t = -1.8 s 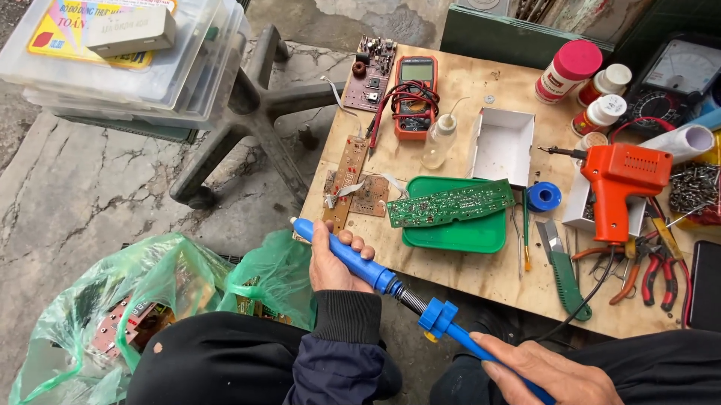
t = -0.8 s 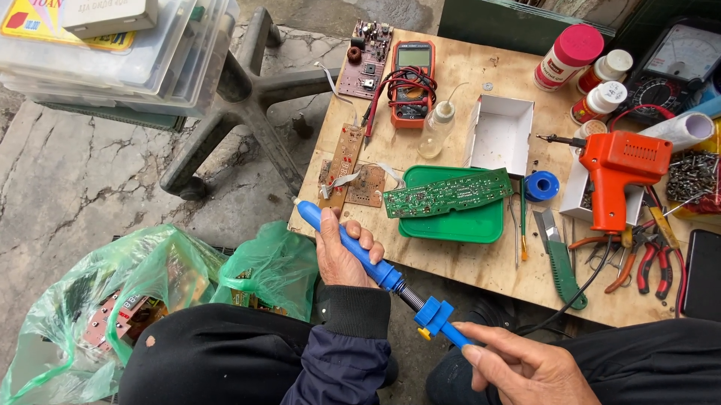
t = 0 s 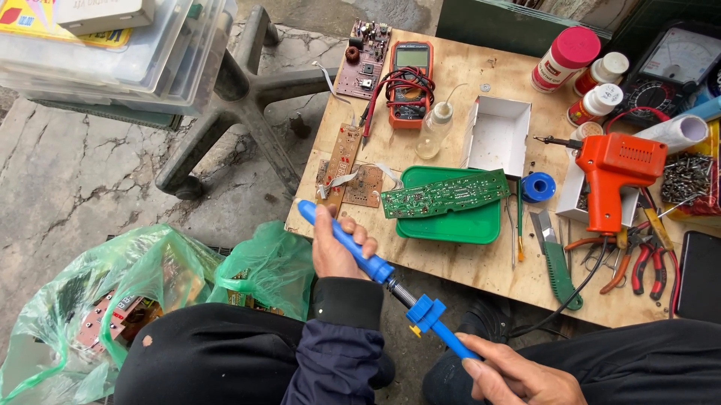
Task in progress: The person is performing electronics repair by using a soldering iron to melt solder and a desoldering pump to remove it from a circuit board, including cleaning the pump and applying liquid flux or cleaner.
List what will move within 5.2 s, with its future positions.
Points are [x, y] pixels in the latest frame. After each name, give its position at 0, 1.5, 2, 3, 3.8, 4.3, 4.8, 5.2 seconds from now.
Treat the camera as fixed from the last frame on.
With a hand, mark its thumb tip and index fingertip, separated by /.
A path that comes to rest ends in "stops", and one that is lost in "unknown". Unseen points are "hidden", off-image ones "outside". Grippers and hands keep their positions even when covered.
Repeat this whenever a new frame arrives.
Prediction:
blue desoldering pump barrel: [347, 241] [319, 224] outside [337, 216] [347, 203] [349, 207] [350, 208] [356, 209]
blue pump plunger with yellow cap: [442, 330] [468, 327] [437, 200] [453, 203] stops
clear needle-tip squeeze bottle: [434, 132] [434, 132] [434, 132] [495, 221] [497, 309] [480, 314] [482, 324] [498, 324]
left hand: [321, 208]/[335, 210] [298, 195]/[307, 199] unknown
right hand: [472, 366]/[458, 337] [503, 360]/[497, 316] [462, 214]/[459, 202] [505, 196]/[471, 183] [505, 313]/[466, 331] [523, 371]/[495, 309] [520, 395]/[496, 310] [542, 396]/[531, 305]

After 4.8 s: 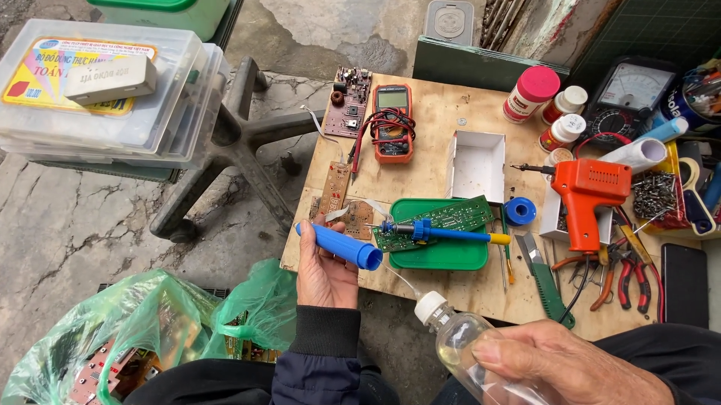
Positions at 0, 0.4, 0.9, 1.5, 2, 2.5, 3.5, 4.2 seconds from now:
clear needle-tip squeeze bottle: [473, 351] [486, 351] [489, 338] [480, 337] [474, 333] [474, 329] [473, 341] [473, 350]
left hand: [302, 225]/[321, 216] [309, 226]/[328, 220] [314, 228]/[329, 233] [314, 230]/[334, 242] [316, 231]/[335, 242] [315, 231]/[335, 241] [311, 229]/[323, 223] [315, 232]/[325, 215]
right hand: outside/[483, 337] outside/[514, 330] outside/[507, 316] outside/[489, 314] [478, 313]/[503, 378] [476, 304]/[472, 370] [474, 331]/[491, 389] [466, 326]/[490, 404]

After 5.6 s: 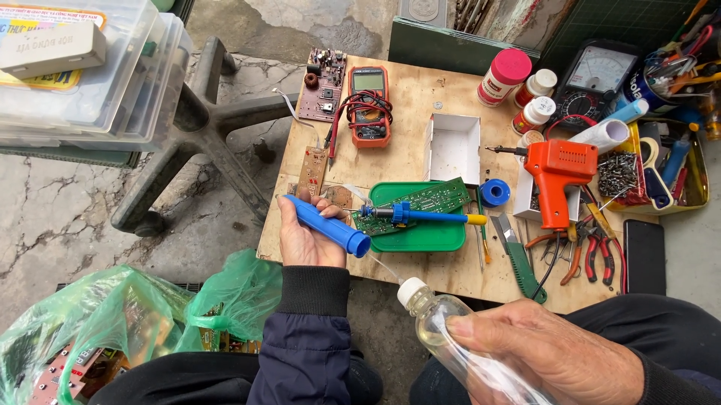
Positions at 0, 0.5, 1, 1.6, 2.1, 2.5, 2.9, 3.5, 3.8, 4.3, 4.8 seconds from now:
blue desoldering pump barrel: [328, 225] [326, 229] [327, 230] [331, 208] [315, 218] [299, 218] [298, 231] [312, 228] [316, 229] [324, 228] [331, 229]
blue pump plunger with yellow cap: [421, 215] [421, 215] [421, 215] [421, 215] [421, 215] [421, 215] [418, 210] [438, 277] [433, 276] [434, 274] [435, 282]
clear needle-tip squeeze bottle: [460, 340] [458, 345] [461, 348] [517, 200] [426, 72] [419, 82] stops
left hand: [280, 197]/[305, 193] [276, 200]/[306, 198] [275, 199]/[306, 200] [284, 186]/[301, 176] [273, 202]/[291, 194] [258, 205]/[273, 201] [257, 224]/[272, 219] [268, 218]/[283, 212] [275, 208]/[287, 202] [288, 206]/[300, 202] [292, 204]/[305, 197]
right hand: [451, 322]/[486, 391] [452, 324]/[485, 394] [457, 328]/[486, 394] [504, 200]/[489, 185] [415, 84]/[439, 70] [450, 143]/[452, 138] [439, 221]/[436, 208] [471, 306]/[461, 269] [469, 293]/[457, 257] [465, 292]/[457, 264] [455, 303]/[448, 274]

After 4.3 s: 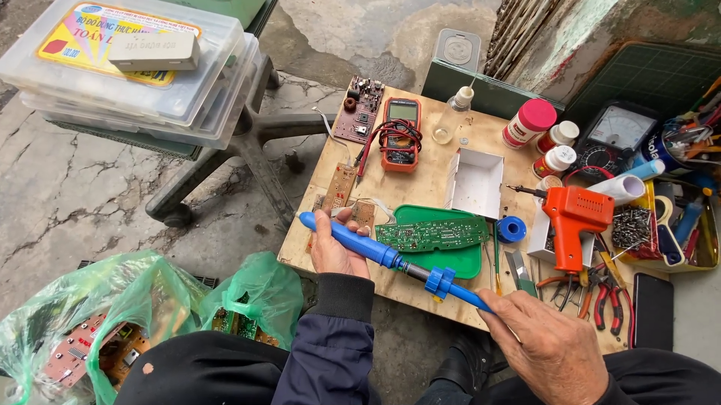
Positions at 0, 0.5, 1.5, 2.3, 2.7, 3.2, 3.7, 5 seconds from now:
blue desoldering pump barrel: [349, 239] [357, 240] [370, 244] [369, 253] [368, 249] [373, 248] [368, 245] [376, 252]
blue pump plunger with yellow cap: [457, 291] [454, 301] [453, 297] [453, 345] [447, 340] [448, 342] [443, 331] [456, 314]
left hand: [319, 213]/[331, 211] [325, 211]/[337, 207] [351, 213]/[355, 216] [345, 200]/[362, 235] [349, 196]/[365, 233] [352, 199]/[371, 227] [329, 209]/[365, 208] [356, 218]/[368, 219]
right hand: [483, 315]/[477, 286] [470, 326]/[465, 297] [436, 311]/[445, 271] [444, 312]/[423, 334] [430, 325]/[426, 308] [436, 316]/[429, 312] [430, 306]/[421, 298] [428, 325]/[439, 293]

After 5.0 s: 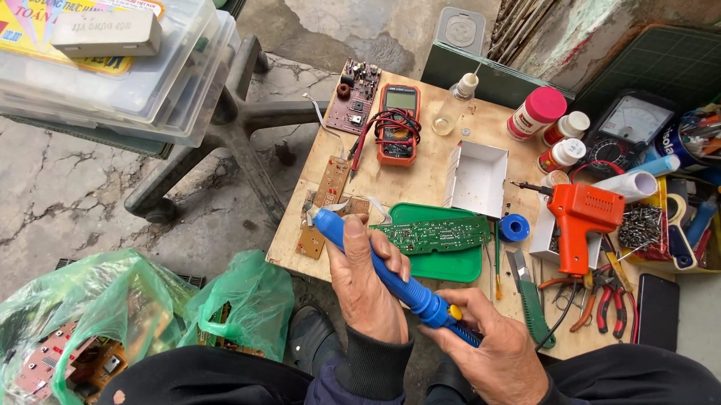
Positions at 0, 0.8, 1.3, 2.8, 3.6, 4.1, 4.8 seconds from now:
blue desoldering pump barrel: [370, 260] [381, 250] [363, 250] [341, 254] [358, 260] [340, 247] [341, 261]
blue pump plunger with yellow cap: [457, 326] [478, 315] [458, 318] [418, 325] [424, 321] [421, 321] [425, 333]
left hand: [347, 223]/[361, 223] [390, 221]/[364, 217] [365, 213]/[377, 227] [336, 240]/[370, 262] [366, 250]/[389, 273] [343, 231]/[369, 255] [303, 216]/[328, 223]
right hand: [425, 333]/[438, 299] [441, 313]/[459, 278] [422, 327]/[434, 272] [447, 319]/[425, 302] [452, 281]/[408, 284] [451, 301]/[422, 294] [445, 350]/[434, 320]

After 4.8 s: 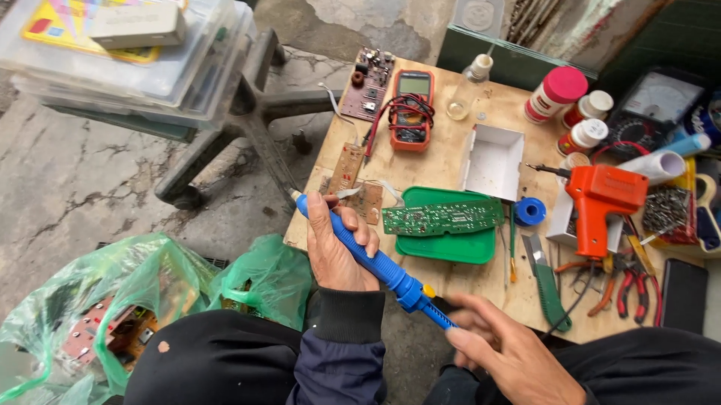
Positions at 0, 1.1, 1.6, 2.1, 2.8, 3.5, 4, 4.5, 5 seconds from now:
blue desoldering pump barrel: [349, 241] [362, 253] [371, 257] [365, 246] [380, 251] [385, 265] [366, 244] [435, 240] [452, 247]
blue pump plunger with yellow cap: [434, 313] [450, 322] [456, 339] [434, 315] [452, 320] [443, 322] [455, 317] [549, 245] [576, 240]
left hand: [313, 196]/[338, 205] [362, 198]/[369, 247] [371, 207]/[365, 257] [348, 195]/[363, 204] [341, 221]/[373, 230] [350, 226]/[380, 241] [332, 209]/[354, 222] [428, 237]/[429, 226] [437, 246]/[434, 229]
right hand: [452, 328]/[443, 300] [441, 326]/[424, 304] [439, 326]/[422, 329] [416, 324]/[413, 326] [506, 270]/[427, 272] [477, 248]/[425, 283] [510, 281]/[452, 282] [521, 234]/[496, 231] [542, 223]/[517, 225]

